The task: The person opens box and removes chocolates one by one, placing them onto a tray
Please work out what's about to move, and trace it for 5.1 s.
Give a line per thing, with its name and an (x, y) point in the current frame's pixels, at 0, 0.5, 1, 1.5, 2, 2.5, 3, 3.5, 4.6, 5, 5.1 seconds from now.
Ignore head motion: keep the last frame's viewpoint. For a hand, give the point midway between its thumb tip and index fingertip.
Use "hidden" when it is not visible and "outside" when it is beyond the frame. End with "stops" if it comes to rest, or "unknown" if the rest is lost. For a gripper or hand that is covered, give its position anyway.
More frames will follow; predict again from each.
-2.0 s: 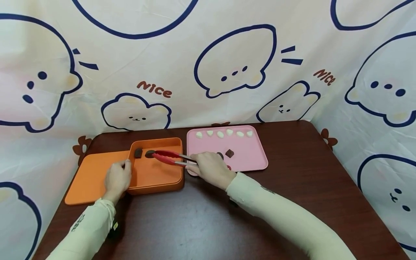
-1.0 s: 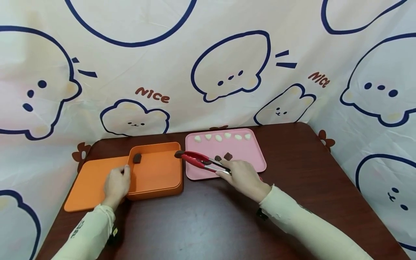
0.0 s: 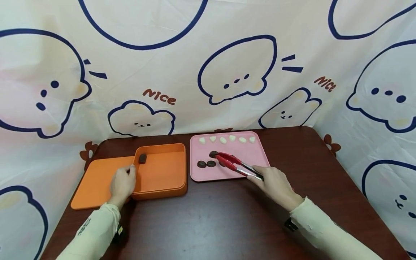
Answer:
red kitchen tongs: (238, 165) (254, 165) (264, 165) (255, 160) (259, 161) (256, 162) (258, 163) (244, 159) (211, 162) (197, 160) (193, 159)
oval dark chocolate: (213, 154) (230, 151) (235, 153) (235, 153) (240, 155) (239, 157) stops
right hand: (244, 174) (261, 173) (270, 172) (261, 169) (265, 171) (263, 171) (264, 173) (250, 169) (216, 168) (203, 169) (200, 169)

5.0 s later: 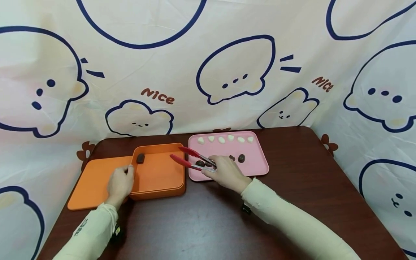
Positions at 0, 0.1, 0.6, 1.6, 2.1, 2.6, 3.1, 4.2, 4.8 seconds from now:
red kitchen tongs: (195, 160) (192, 159) (172, 161) (161, 162) (155, 161) (154, 160) (159, 159) (163, 158) (163, 158)
rectangular dark chocolate: (140, 158) (140, 158) (140, 158) (140, 158) (140, 158) (140, 158) (143, 155) (149, 154) (147, 154)
right hand: (202, 169) (199, 169) (180, 169) (164, 167) (161, 163) (161, 161) (164, 164) (169, 165) (169, 166)

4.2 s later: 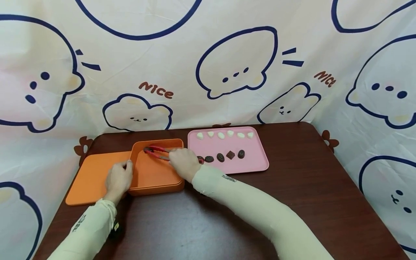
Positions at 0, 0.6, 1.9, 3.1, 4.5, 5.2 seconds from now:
red kitchen tongs: (162, 154) (162, 154) (181, 153) (224, 157) (260, 162) (273, 164)
rectangular dark chocolate: (148, 149) (146, 150) (160, 145) (200, 145) (235, 147) (248, 149)
right hand: (167, 161) (168, 163) (193, 164) (232, 166) (265, 171) (277, 172)

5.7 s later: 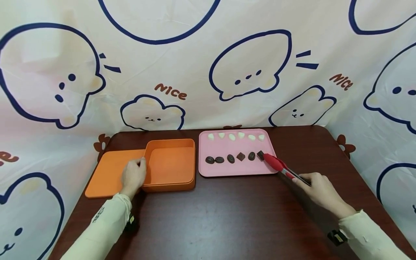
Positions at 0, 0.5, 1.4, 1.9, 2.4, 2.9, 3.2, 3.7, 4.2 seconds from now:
red kitchen tongs: (285, 169) (284, 168) (283, 165) (284, 164) (284, 160) (291, 157) (294, 158) (300, 158) hidden
right hand: (291, 178) (290, 176) (289, 175) (289, 173) (290, 170) (296, 167) (298, 167) (304, 167) unknown

